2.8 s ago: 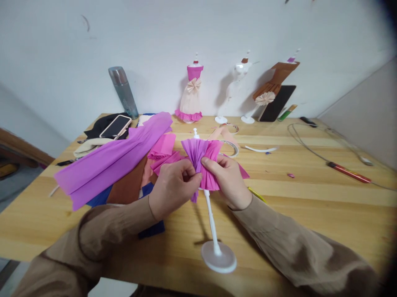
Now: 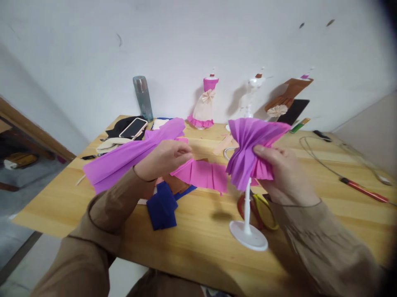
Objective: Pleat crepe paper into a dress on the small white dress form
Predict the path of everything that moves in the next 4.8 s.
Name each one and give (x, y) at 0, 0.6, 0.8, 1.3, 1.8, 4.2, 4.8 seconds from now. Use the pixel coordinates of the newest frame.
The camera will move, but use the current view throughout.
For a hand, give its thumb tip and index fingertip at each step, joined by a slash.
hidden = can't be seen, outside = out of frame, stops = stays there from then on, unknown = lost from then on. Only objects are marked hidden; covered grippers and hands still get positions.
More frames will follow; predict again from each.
white dress form with pleated purple and pink paper: (251, 163) (265, 151) (267, 149) (242, 158) (213, 178) hidden (212, 176)
pink crepe paper strip: (202, 174) (202, 166) (197, 161) (195, 177) (158, 145) hidden (160, 153)
small blue crepe paper piece: (163, 205) (163, 205) (163, 205) (163, 205) (163, 205) (150, 146) (151, 149)
left hand: (190, 157)/(191, 161) (185, 154)/(184, 159) (182, 148)/(182, 149) (184, 171)/(187, 173) (159, 155)/(155, 140) (182, 146)/(181, 152) (214, 164)/(211, 170)
right hand: (247, 146)/(251, 148) (266, 133)/(273, 133) (268, 131)/(276, 129) (241, 141)/(244, 141) (207, 166)/(210, 171) unknown

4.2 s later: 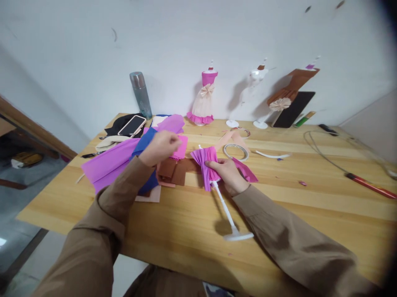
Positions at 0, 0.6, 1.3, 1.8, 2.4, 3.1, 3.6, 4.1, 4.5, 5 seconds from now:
creased brown crepe paper strip: (172, 171) (172, 171) (173, 173) (178, 163) (182, 175) (183, 206) stops
left hand: (180, 143)/(178, 150) (212, 161)/(209, 167) (175, 166)/(165, 163) (184, 164)/(182, 161) (200, 169)/(199, 169) (186, 167)/(177, 169) (203, 162)/(196, 173) (202, 163)/(196, 170) (200, 165)/(195, 169) (182, 173)/(172, 174)

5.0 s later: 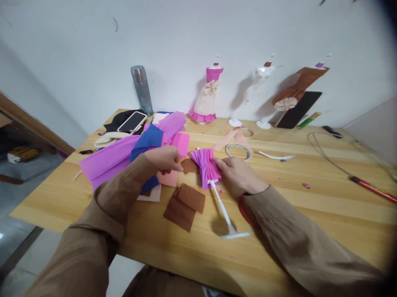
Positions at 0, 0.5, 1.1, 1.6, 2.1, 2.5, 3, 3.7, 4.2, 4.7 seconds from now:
pink crepe paper strip: (165, 141) (165, 141) (165, 141) (165, 141) (165, 141) (165, 141) (165, 141) (165, 141) (150, 132) (157, 140)
creased brown crepe paper strip: (184, 206) (184, 206) (182, 209) (178, 213) stops
large purple crepe paper sheet: (120, 155) (120, 155) (120, 155) (120, 155) (125, 153) (119, 154) (120, 163) (115, 148) (130, 159) (121, 150)
left hand: (183, 172)/(173, 173) (180, 185)/(181, 184) (184, 196)/(192, 198) (173, 171)/(173, 168) (174, 138)/(166, 142) (171, 135)/(164, 124) (180, 146)/(176, 140) (158, 120)/(153, 119) (151, 138)/(148, 138) (184, 150)/(176, 142)
right hand: (214, 159)/(224, 175) (225, 155)/(230, 168) (208, 215)/(200, 212) (208, 224)/(197, 219) (204, 236)/(193, 229) (206, 233)/(197, 228) (204, 230)/(195, 225) stops

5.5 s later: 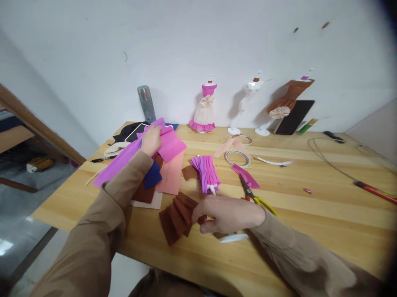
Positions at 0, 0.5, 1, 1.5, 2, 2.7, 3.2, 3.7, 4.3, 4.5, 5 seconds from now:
creased brown crepe paper strip: (178, 217) (178, 218) (178, 217) (178, 216) (178, 217) (178, 217) (189, 227) stops
folded pink crepe paper piece: (171, 145) (182, 142) (191, 140) stops
salmon crepe paper sheet: (171, 173) (171, 173) (171, 173) (174, 171) (168, 162) (149, 161) (209, 149) (200, 176) (210, 176) (211, 184) (204, 177)
right hand: (201, 231)/(193, 227) (202, 230)/(193, 226) (201, 230)/(193, 227) (200, 230)/(192, 226) (200, 230)/(192, 226) (202, 228)/(192, 226) (225, 150)/(210, 143) (206, 163)/(210, 165) (216, 165)/(217, 160) (218, 161)/(217, 157) (219, 152)/(222, 158)

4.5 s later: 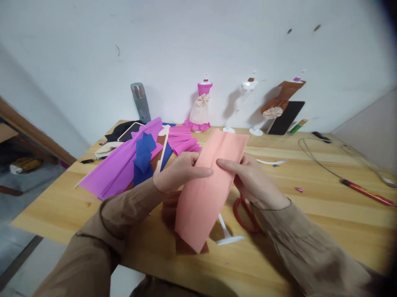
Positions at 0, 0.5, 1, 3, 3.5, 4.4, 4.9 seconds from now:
salmon crepe paper sheet: (208, 188) (199, 180) hidden (169, 173) stops
long pale peach crepe paper sheet: (161, 154) (161, 154) (161, 154) (161, 154) (162, 143) (151, 161) (147, 165)
left hand: (219, 170)/(215, 168) (205, 161)/(203, 164) unknown
right hand: (214, 162)/(213, 158) (216, 153)/(218, 159) (211, 158)/(216, 162) (207, 167)/(217, 178) (206, 170)/(215, 180) (208, 164)/(217, 174) (218, 154)/(228, 165)

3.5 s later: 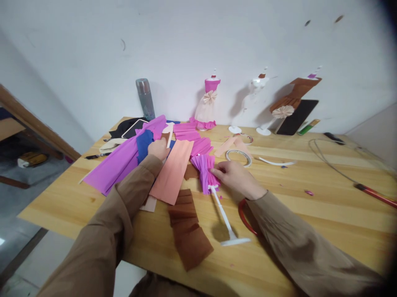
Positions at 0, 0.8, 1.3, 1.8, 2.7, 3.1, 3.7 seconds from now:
long pale peach crepe paper sheet: (167, 140) (156, 158) (152, 163) (158, 170) (149, 160) hidden (226, 176)
left hand: (167, 148)/(164, 145) (162, 141)/(164, 143) (161, 139)/(163, 142) (168, 148)/(171, 144) (167, 127)/(163, 127) (204, 169)/(206, 157) (213, 165)/(207, 171)
right hand: (211, 169)/(220, 179) (214, 163)/(223, 174) (226, 153)/(236, 165) (234, 149)/(244, 160) (226, 152)/(234, 163) (249, 143)/(226, 140) (237, 149)/(238, 146)

